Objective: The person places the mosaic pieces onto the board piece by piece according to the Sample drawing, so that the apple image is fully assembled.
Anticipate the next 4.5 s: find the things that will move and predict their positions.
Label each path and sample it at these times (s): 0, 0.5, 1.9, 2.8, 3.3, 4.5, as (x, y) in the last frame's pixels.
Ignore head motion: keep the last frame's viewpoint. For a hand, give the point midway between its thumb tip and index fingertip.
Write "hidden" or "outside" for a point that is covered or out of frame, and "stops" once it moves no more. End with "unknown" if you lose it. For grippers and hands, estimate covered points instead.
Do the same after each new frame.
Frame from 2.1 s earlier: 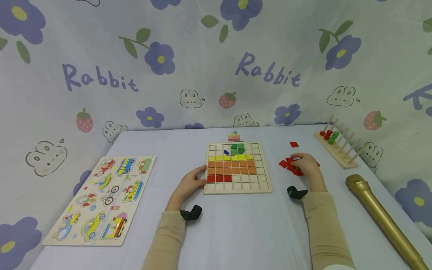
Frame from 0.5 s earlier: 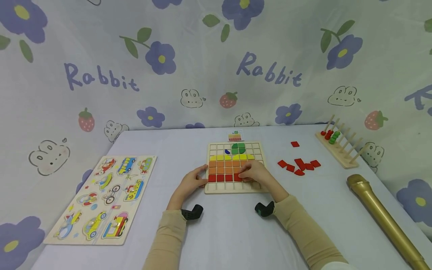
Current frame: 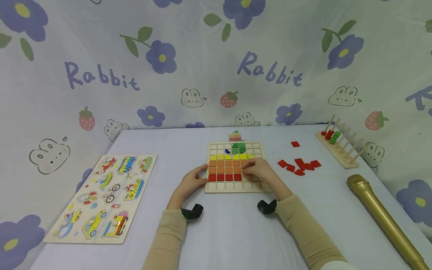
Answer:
red square tile: (282, 164) (283, 163) (249, 171) (246, 177) stops
red square tile: (299, 162) (299, 162) (299, 162) (299, 162) (299, 162) (259, 171)
right hand: (239, 170) (278, 162) (248, 168) (255, 167) (298, 158) (257, 169)

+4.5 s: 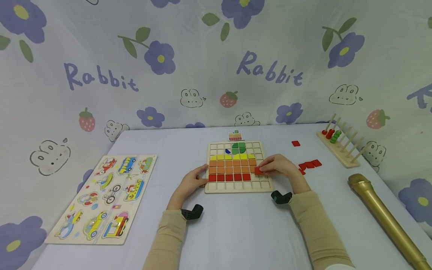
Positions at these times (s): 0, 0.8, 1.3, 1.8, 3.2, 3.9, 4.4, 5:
red quarter-circle tile: (302, 173) (302, 173) (299, 172) (299, 172) (212, 185) stops
right hand: (257, 169) (254, 175) (296, 170) (299, 175) (208, 186) (208, 186) (222, 174) (286, 163)

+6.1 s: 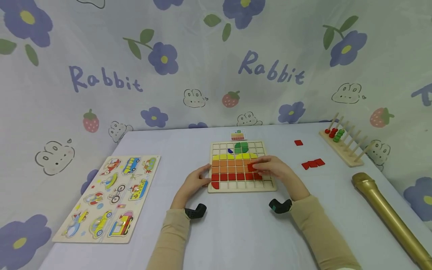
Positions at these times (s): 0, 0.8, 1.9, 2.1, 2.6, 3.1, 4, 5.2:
red square tile: (252, 167) (223, 184) stops
red square tile: (319, 162) (319, 162) (319, 162) (319, 162) (319, 162) (316, 157) (244, 172) (233, 184)
right hand: (249, 165) (220, 185) (287, 155) (309, 154) (320, 164) (313, 157) (243, 169) (267, 160)

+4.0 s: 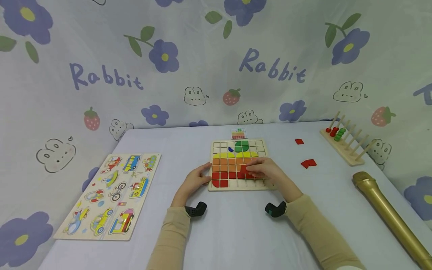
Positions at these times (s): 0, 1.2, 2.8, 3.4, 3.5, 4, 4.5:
red square tile: (244, 170) (233, 183) stops
red square tile: (311, 163) (311, 163) (307, 153) (270, 158) (259, 165) (243, 182) (242, 183)
right hand: (243, 168) (268, 159) (305, 153) (270, 157) (259, 163) (242, 181) (243, 179)

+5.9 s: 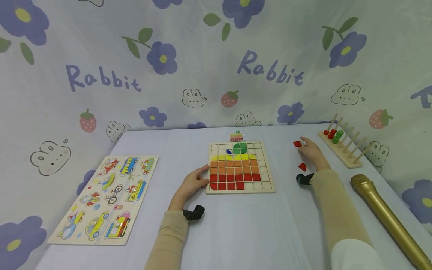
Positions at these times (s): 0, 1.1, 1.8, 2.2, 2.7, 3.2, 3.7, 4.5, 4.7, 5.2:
red square tile: (298, 144) (299, 146) (280, 150) (267, 156) (258, 166) (250, 180) (249, 185) stops
right hand: (299, 143) (297, 145) (279, 147) (265, 154) (255, 164) (248, 179) (247, 185) (292, 155) (302, 157) (301, 165)

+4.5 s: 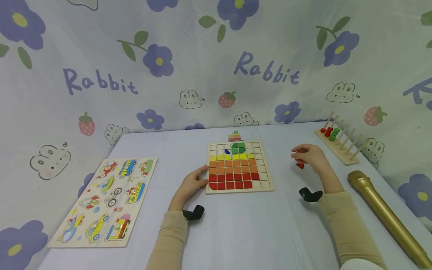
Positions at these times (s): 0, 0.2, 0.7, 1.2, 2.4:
red quarter-circle tile: (300, 165) (300, 165) (300, 163) (296, 163) (256, 182)
right hand: (290, 154) (299, 155) (298, 164) (292, 163) (253, 180)

